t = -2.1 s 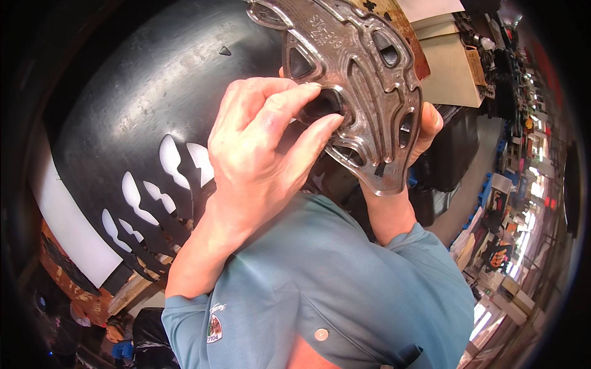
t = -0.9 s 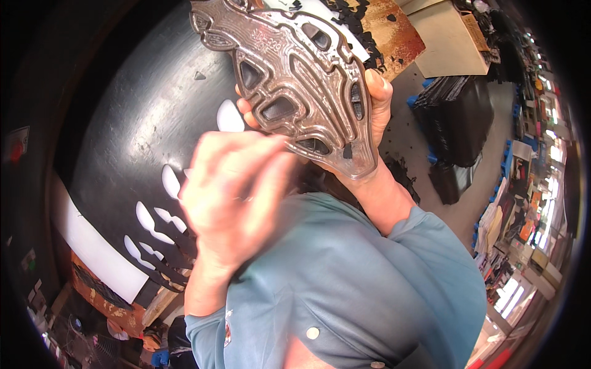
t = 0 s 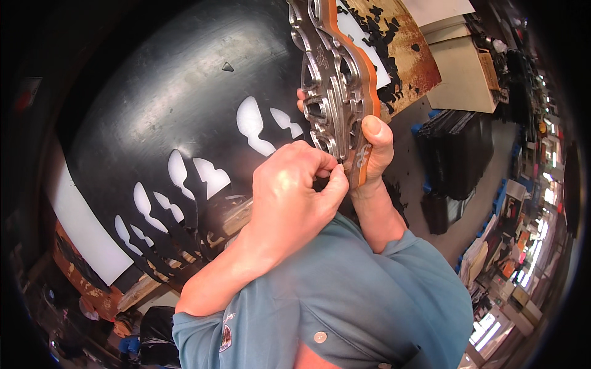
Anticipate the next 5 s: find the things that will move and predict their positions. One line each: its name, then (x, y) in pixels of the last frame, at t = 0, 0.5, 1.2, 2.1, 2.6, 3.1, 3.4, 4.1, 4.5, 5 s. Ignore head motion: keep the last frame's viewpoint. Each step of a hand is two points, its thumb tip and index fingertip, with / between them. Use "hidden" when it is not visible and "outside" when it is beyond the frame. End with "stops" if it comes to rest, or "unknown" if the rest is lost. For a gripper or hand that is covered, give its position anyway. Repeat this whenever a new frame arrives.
orange-backed cutting die: (337, 83) (338, 92) (297, 84) (108, 151) (104, 150) (107, 166) (105, 185) hidden hidden (115, 195)
large black rubber sheet: (194, 97) (194, 97) (194, 97) (194, 97) (194, 97) (194, 97) (165, 140) (187, 168) (189, 186) (169, 185)
sliding press table with white cutting board: (85, 226) (85, 226) (85, 226) (85, 226) (85, 226) (85, 226) (95, 245) (114, 276) (115, 278) (104, 276)
left hand: (332, 168)/(326, 170) (249, 77)/(252, 82) (114, 181)/(97, 168) (129, 214)/(110, 203) (135, 219)/(115, 208) (153, 249)/(137, 244) (159, 241)/(142, 242) (146, 237)/(139, 232) (156, 233)/(150, 231) (162, 234)/(157, 232)
right hand: (369, 114)/(323, 79) (401, 118)/(319, 75) (385, 111)/(291, 71) (127, 194)/(110, 144) (124, 189)/(101, 152) (149, 206)/(113, 167) (136, 209)/(109, 177) (246, 115)/(263, 123) (237, 126)/(256, 132) (240, 117)/(253, 128)

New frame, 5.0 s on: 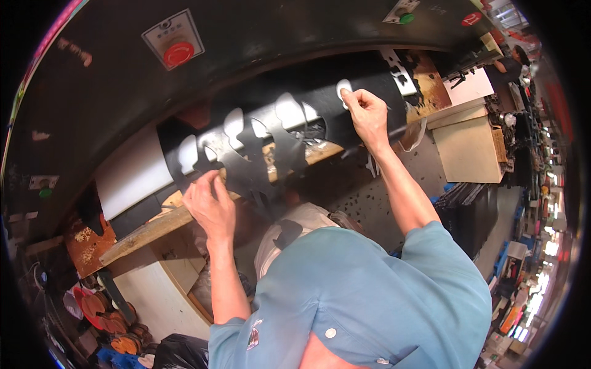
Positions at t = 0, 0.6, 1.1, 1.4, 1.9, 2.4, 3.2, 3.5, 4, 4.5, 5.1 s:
orange-backed cutting die: (196, 115) (191, 78) (215, 58) (237, 42) (227, 52) (200, 73) (275, 24) (276, 58) (269, 60) (258, 57) (251, 60)
large black rubber sheet: (272, 115) (259, 22) stops
sliding press table with white cutting board: (134, 173) (129, 118) stops
black perforated cut piece: hidden hidden (206, 86) (234, 63) (210, 96) (195, 112) (196, 105) (202, 91) (202, 91) (201, 103) (186, 111)
left hand: (217, 179)/(214, 173) (180, 121)/(173, 102) (196, 127)/(187, 110) (186, 117)/(176, 104) (193, 114)/(191, 126) (186, 126)/(185, 139) (181, 133)/(178, 149) (190, 65)/(184, 53) (218, 43)/(218, 39) (231, 104)/(229, 98) (207, 102)/(208, 96)
right hand: (340, 93)/(344, 106) (191, 113)/(202, 65) (225, 75)/(223, 50) (247, 47)/(233, 44) (249, 61)/(235, 45) (217, 115)/(212, 60) (278, 40)/(281, 29) (276, 88)/(284, 56) (274, 103)/(279, 61) (258, 97)/(264, 54) (274, 102)/(271, 53)

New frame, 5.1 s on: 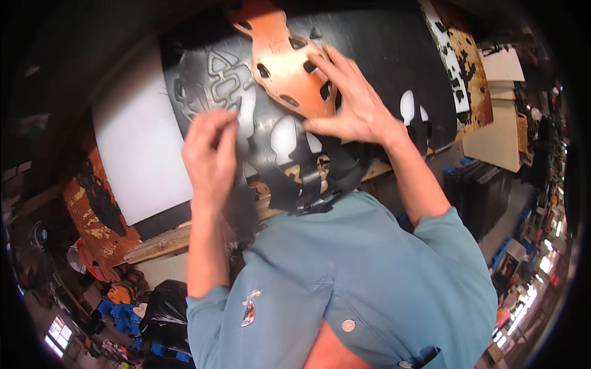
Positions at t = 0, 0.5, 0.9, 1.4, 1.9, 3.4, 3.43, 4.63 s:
orange-backed cutting die: (284, 63) (284, 77) (277, 95) hidden hidden (250, 27) (251, 27) (347, 33)
large black rubber sheet: (305, 101) (349, 93) (337, 117) (343, 122) (330, 130) (208, 53) stops
sliding press table with white cutting board: (140, 138) (145, 166) (148, 189) (155, 200) (153, 197) (109, 127) stops
left hand: (231, 124)/(232, 117) (297, 179)/(292, 182) (278, 166)/(269, 173) (276, 158)/(266, 165) (276, 155)/(263, 167) (202, 95)/(193, 74) (208, 92)/(196, 70) (307, 169)/(318, 154)
right hand: (312, 122)/(312, 56) (294, 123)/(297, 59) (482, 31)/(475, 33) (463, 161)/(462, 158) (500, 327)/(520, 330) (244, 29)/(247, 18) (246, 29)/(247, 17) (334, 80)/(357, 31)

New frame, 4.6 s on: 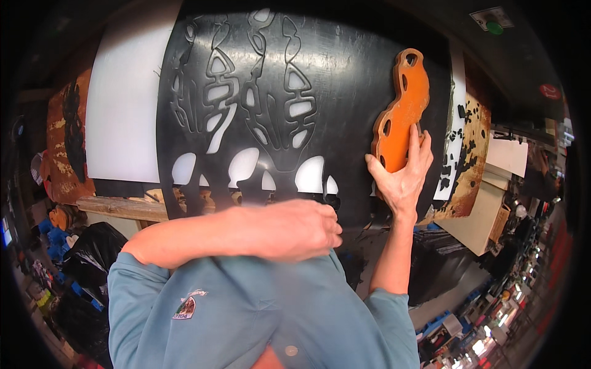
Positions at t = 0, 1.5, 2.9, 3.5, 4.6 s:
orange-backed cutting die: (403, 115) (345, 94) hidden (335, 160) (406, 200)
large black rubber sheet: (319, 111) (307, 126) (303, 153) (272, 194) (314, 198)
sliding press table with white cutting board: (125, 106) (115, 130) (116, 197) (135, 227) (173, 245)
left hand: (316, 241)/(330, 231) (274, 195)/(267, 199) (271, 158)/(254, 166) (277, 241)/(263, 246) (357, 223)/(359, 193)
right hand: (370, 160)/(414, 126) (370, 134)/(391, 116) (401, 160)/(404, 159) (330, 204)/(366, 167) (414, 242)/(408, 200)

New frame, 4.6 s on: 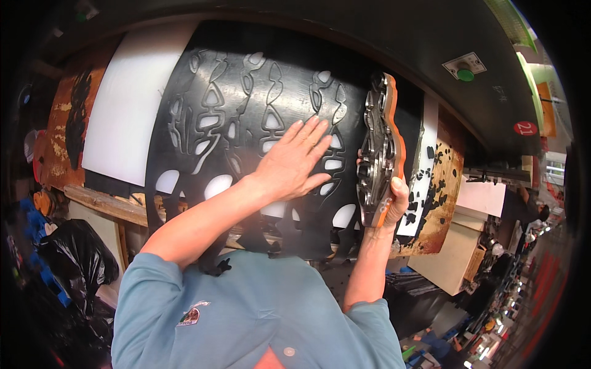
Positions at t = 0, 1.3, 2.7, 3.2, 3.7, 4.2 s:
orange-backed cutting die: (380, 148) (374, 145) (351, 150) (351, 150) (354, 144) (357, 148)
large black rubber sheet: (282, 134) (291, 160) (288, 153) (276, 162) (271, 163) (269, 155)
left hand: (326, 175)/(330, 133) (300, 134)/(307, 103) (296, 115)/(303, 90) (295, 122)/(296, 97) (303, 149)/(309, 122) (305, 157)/(311, 128)
right hand: (394, 178)/(382, 143) (356, 194)/(385, 149) (377, 202)/(396, 185) (348, 219)/(376, 205) (339, 185)/(368, 153) (345, 188)/(369, 154)

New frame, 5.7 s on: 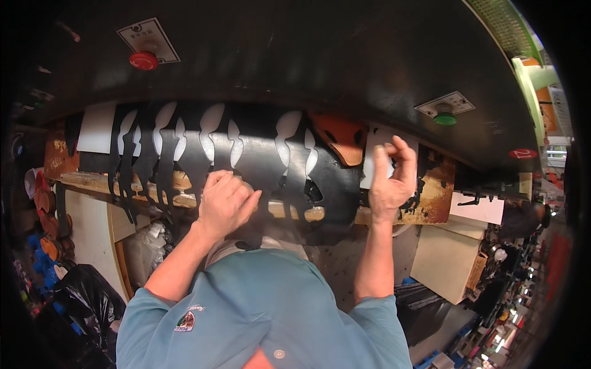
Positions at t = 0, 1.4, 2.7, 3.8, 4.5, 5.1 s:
orange-backed cutting die: (340, 137) (340, 137) (359, 207) (400, 244) (379, 260) (379, 260)
large black rubber sheet: (254, 152) (230, 152) (209, 224) stops
sliding press table with white cutting board: (97, 129) (73, 140) (83, 190) stops
black perforated cut piece: hidden hidden (336, 196) (324, 228) (328, 230) (308, 226)
left hand: (255, 192)/(247, 195) (235, 175)/(222, 180) (284, 231)/(278, 198) (301, 253)/(284, 265) (312, 276)/(301, 281) (308, 270)/(299, 274)
right hand: (373, 147)/(391, 135) (358, 184)/(358, 185) (353, 264)/(364, 204) (381, 265)/(407, 239) (315, 278)/(324, 259) (323, 250)/(321, 249)

